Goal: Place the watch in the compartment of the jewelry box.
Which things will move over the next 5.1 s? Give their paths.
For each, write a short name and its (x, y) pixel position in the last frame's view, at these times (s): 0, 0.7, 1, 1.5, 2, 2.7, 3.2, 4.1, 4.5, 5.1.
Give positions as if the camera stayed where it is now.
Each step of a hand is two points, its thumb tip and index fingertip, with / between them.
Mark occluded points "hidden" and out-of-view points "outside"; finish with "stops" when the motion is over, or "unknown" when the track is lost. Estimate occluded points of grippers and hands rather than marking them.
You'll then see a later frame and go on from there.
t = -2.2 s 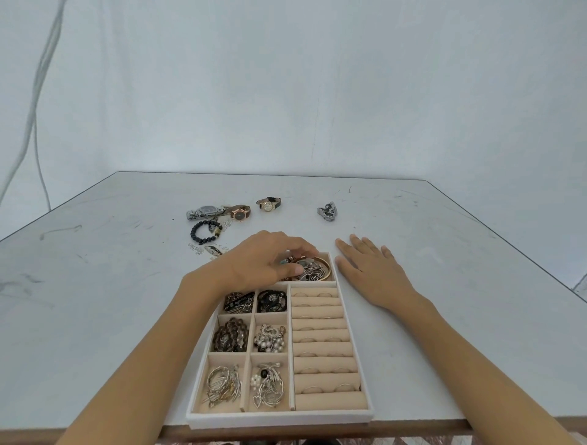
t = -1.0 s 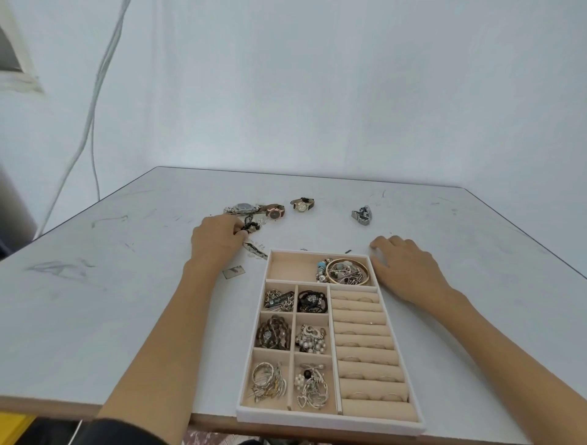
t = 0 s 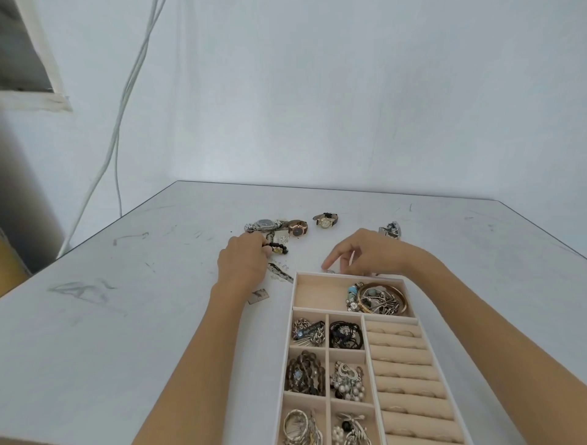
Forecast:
black bead bracelet with gold charm: (274, 248) (287, 232) (289, 204) (297, 258) (286, 276) (302, 274) (289, 289) (310, 426) (302, 420) (311, 444)
small silver ring: (329, 271) (339, 258) (340, 260) (315, 444) outside hidden hidden hidden hidden hidden
left hand: (264, 241)/(262, 244) (278, 222)/(282, 232) (281, 196)/(287, 205) (291, 247)/(294, 256) (278, 258)/(288, 275) (290, 261)/(298, 272) (288, 280)/(297, 270) (328, 371)/(341, 352) (303, 367)/(309, 368) (305, 408)/(328, 395)
right hand: (352, 271)/(326, 268) (340, 260)/(345, 252) (350, 265)/(346, 252) (319, 429)/(313, 414) (292, 440)/(289, 428) (471, 350)/(448, 335) (441, 364)/(421, 333) stops

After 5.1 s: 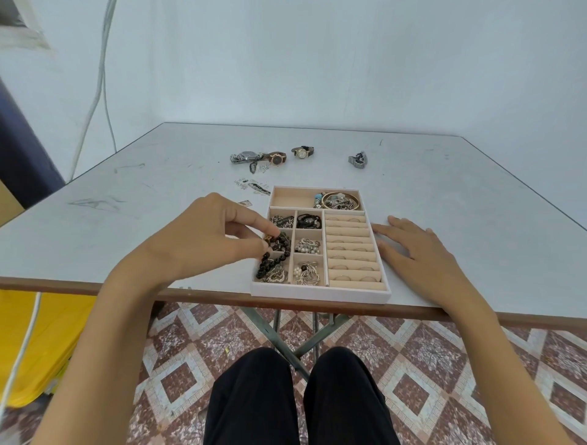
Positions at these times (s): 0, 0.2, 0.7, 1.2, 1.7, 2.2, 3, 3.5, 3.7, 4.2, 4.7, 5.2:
black bead bracelet with gold charm: (274, 255) (276, 257) (280, 263) (276, 267) (276, 275) (273, 272) stops
left hand: (272, 243)/(286, 233) (282, 242)/(287, 231) (292, 241)/(286, 234) (281, 250)/(277, 248) (305, 257)/(296, 252) (284, 253)/(288, 247) (288, 259)/(286, 257) (294, 227)/(299, 219) (313, 219)/(313, 202) (315, 217)/(316, 207) (260, 177)/(267, 173) (279, 171)/(284, 173)
right hand: (376, 236)/(368, 220) (376, 237)/(368, 220) (376, 237)/(369, 220) (376, 237)/(367, 221) (376, 237)/(368, 221) (377, 236)/(368, 221) (377, 236)/(368, 221) (376, 237)/(368, 221) (376, 236)/(368, 221) (377, 237)/(368, 220) (383, 222)/(375, 221) (355, 158)/(375, 156)

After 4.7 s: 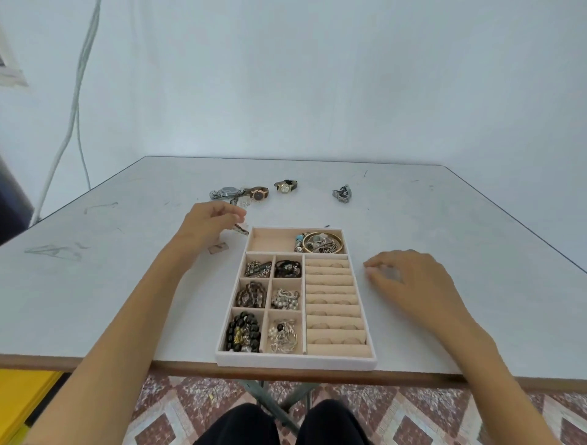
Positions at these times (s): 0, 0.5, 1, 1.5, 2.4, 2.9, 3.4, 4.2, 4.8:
square-faced silver watch: (342, 194) (342, 194) (342, 180) (338, 190) (322, 183) (294, 179) (262, 233) (257, 242) (258, 242)
left hand: (238, 218)/(245, 214) (260, 208)/(265, 211) (217, 189)/(217, 178) (239, 195)/(228, 193) (232, 195)/(226, 191) (240, 191)/(236, 186) (238, 201)/(234, 198) (238, 205)/(233, 199) (240, 207)/(234, 200)
right hand: (368, 267)/(359, 265) (338, 193)/(360, 190) (342, 184)/(348, 187) (332, 181)/(335, 182) (325, 178)/(319, 179) (295, 176)/(290, 175) (260, 226)/(260, 217) (255, 238)/(263, 231) (258, 231)/(264, 233)

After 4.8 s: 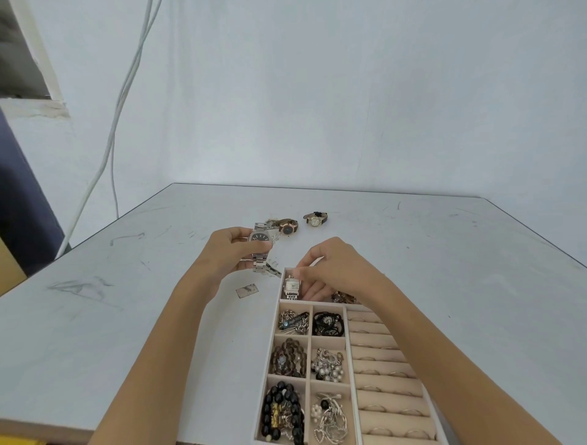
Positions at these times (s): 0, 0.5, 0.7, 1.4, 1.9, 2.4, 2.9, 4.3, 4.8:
round-faced silver watch: (260, 240) (261, 239) (275, 235) (324, 263) (332, 280) (328, 283) stops
left hand: (272, 246)/(264, 237) (272, 244)/(267, 236) (286, 241)/(284, 234) (333, 263)/(323, 251) (337, 268)/(329, 249) (332, 271)/(329, 260) (323, 267)/(329, 254) (327, 288)/(329, 264) (311, 291)/(305, 276)
right hand: (292, 274)/(297, 275) (317, 249)/(321, 250) (322, 238)/(325, 242) (347, 225)/(346, 233) (390, 258)/(403, 247) stops

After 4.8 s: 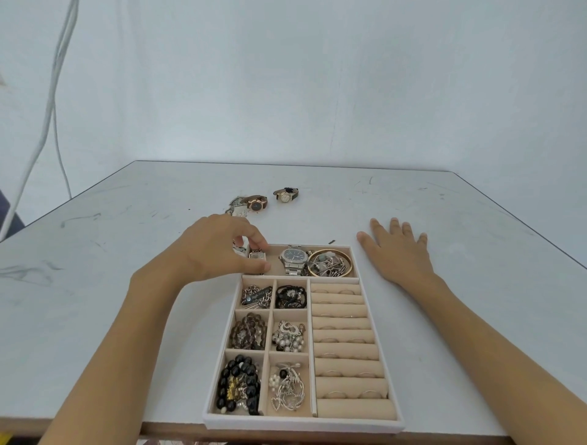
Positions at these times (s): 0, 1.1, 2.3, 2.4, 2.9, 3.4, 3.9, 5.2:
rose-gold watch with brown strap: (256, 204) (256, 204) (263, 201) (265, 217) (269, 225) (270, 243) (267, 257) (261, 259)
gold watch with black strap: (286, 195) (286, 195) (301, 189) (303, 192) (311, 202) (309, 208) (302, 219) (276, 243)
left hand: (274, 266)/(270, 251) (249, 199)/(250, 189) (267, 199)/(269, 204) (269, 216)/(268, 217) (276, 222)/(275, 230) (279, 244)/(276, 245) (276, 257)/(279, 241) (264, 262)/(274, 242)
right hand: (362, 233)/(375, 218) (316, 209)/(320, 192) (294, 176)/(296, 185) (298, 177)/(297, 187) (308, 184)/(304, 197) (306, 188)/(303, 202) (291, 200)/(295, 205) (262, 232)/(278, 224)

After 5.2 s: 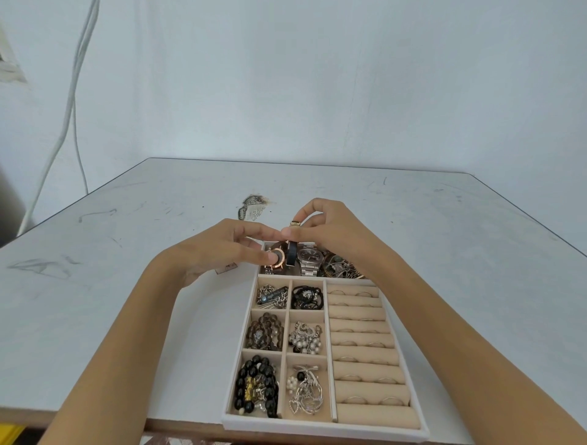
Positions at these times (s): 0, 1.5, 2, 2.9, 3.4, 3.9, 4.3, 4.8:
rose-gold watch with brown strap: (276, 258) (284, 268) stops
gold watch with black strap: (292, 242) (294, 233) (294, 238) (293, 252) (295, 255) stops
left hand: (281, 261)/(289, 241) (287, 257)/(285, 236) (287, 263)/(287, 240) (283, 253)/(288, 236) (251, 244)/(246, 228) stops
right hand: (278, 231)/(293, 223) (280, 222)/(297, 212) (281, 225)/(296, 221) (289, 227)/(296, 238) (288, 235)/(293, 237) (289, 237)/(295, 239) (293, 227)/(293, 235) (290, 239)/(293, 244)

